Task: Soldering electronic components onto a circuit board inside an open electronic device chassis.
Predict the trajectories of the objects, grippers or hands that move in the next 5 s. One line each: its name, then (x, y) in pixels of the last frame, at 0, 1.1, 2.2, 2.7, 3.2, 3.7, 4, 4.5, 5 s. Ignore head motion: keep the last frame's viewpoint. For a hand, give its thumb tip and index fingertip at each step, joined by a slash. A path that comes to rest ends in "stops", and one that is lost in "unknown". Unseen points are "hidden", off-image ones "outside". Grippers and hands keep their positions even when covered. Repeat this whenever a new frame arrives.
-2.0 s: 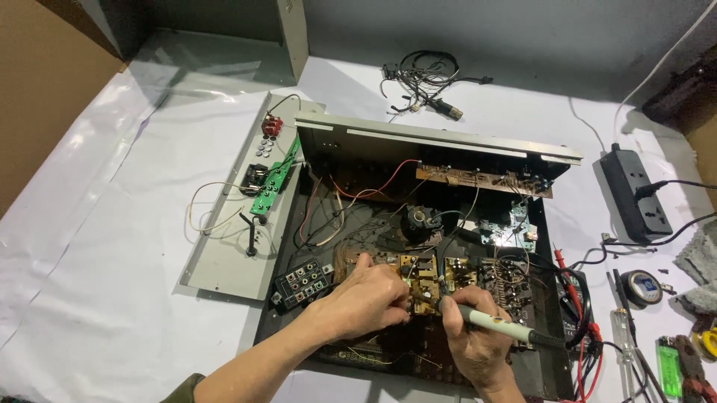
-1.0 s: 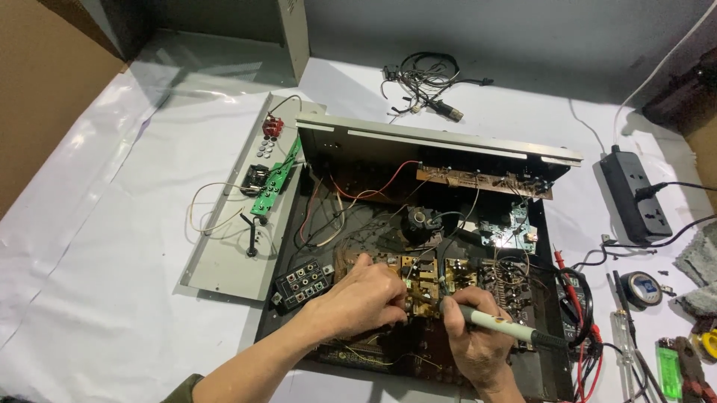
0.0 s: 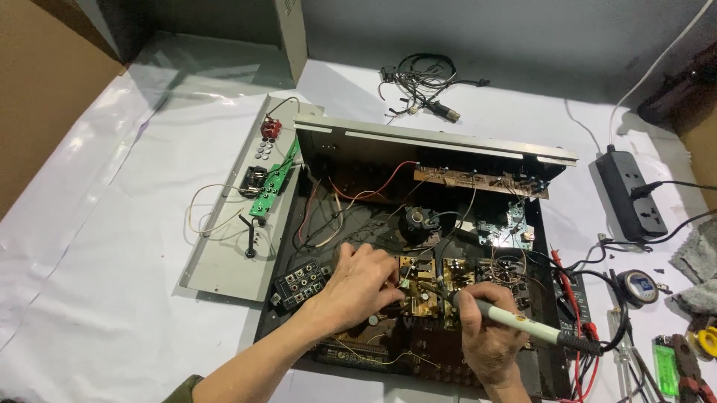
white and grey soldering iron: (497, 315) (477, 306) (481, 301) stops
left hand: (402, 299)/(388, 286) (378, 286)/(384, 293) (378, 288)/(369, 281) (381, 295)/(390, 284) (383, 295)/(384, 287) (383, 293)/(377, 285) stops
right hand: (466, 295)/(465, 296) (444, 295)/(445, 300) (452, 291)/(450, 294) (453, 290)/(450, 293) (450, 287)/(449, 293) (449, 290)/(449, 290) (457, 286)/(453, 291) (455, 285)/(453, 290) (450, 288)/(449, 292)

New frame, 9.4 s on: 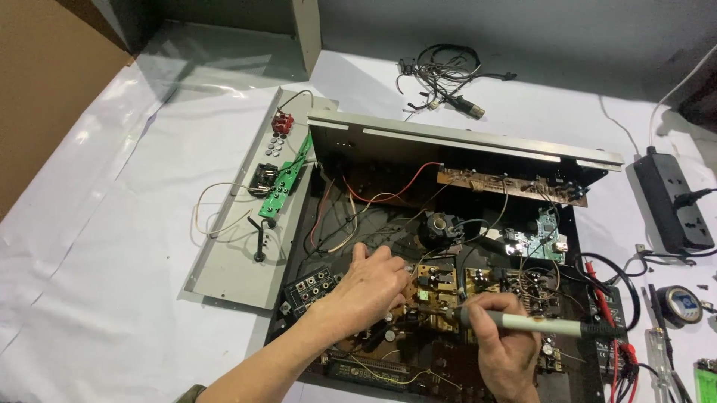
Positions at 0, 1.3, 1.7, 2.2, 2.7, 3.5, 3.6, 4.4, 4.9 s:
white and grey soldering iron: (509, 320) (508, 300) (504, 300) (504, 299) (507, 298) (506, 299) (507, 299) (509, 293) (507, 299)
left hand: (400, 303)/(393, 294) (397, 300)/(390, 297) (397, 300)/(391, 294) (398, 301)/(395, 293) (397, 302)/(392, 295) (398, 301)/(394, 294) (399, 301)/(395, 295) (398, 295)/(394, 294) (390, 291)/(391, 306)
right hand: (474, 307)/(471, 312) (479, 297)/(474, 296) (474, 300)/(470, 298) (475, 297)/(470, 296) (481, 297)/(474, 294) (477, 297)/(472, 295) (477, 296)/(471, 295) (479, 286)/(475, 291) (477, 294)/(473, 297)

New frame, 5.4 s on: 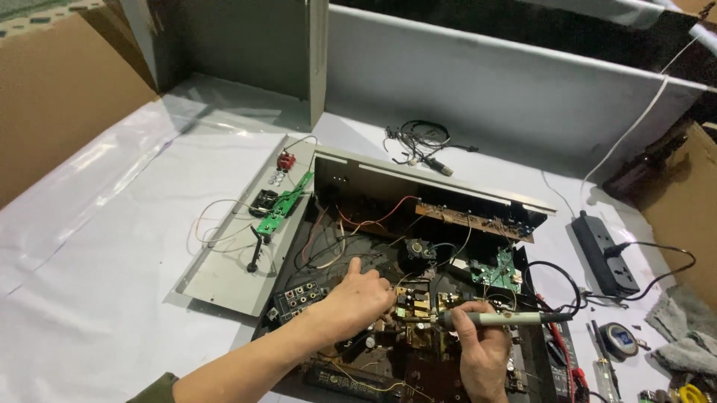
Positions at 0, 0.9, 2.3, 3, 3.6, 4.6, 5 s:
left hand: (365, 310)/(370, 312) (369, 305)/(373, 314) (372, 308)/(375, 312) (364, 305)/(374, 313) (371, 304)/(373, 313) (365, 305)/(373, 313) (380, 311)/(385, 308)

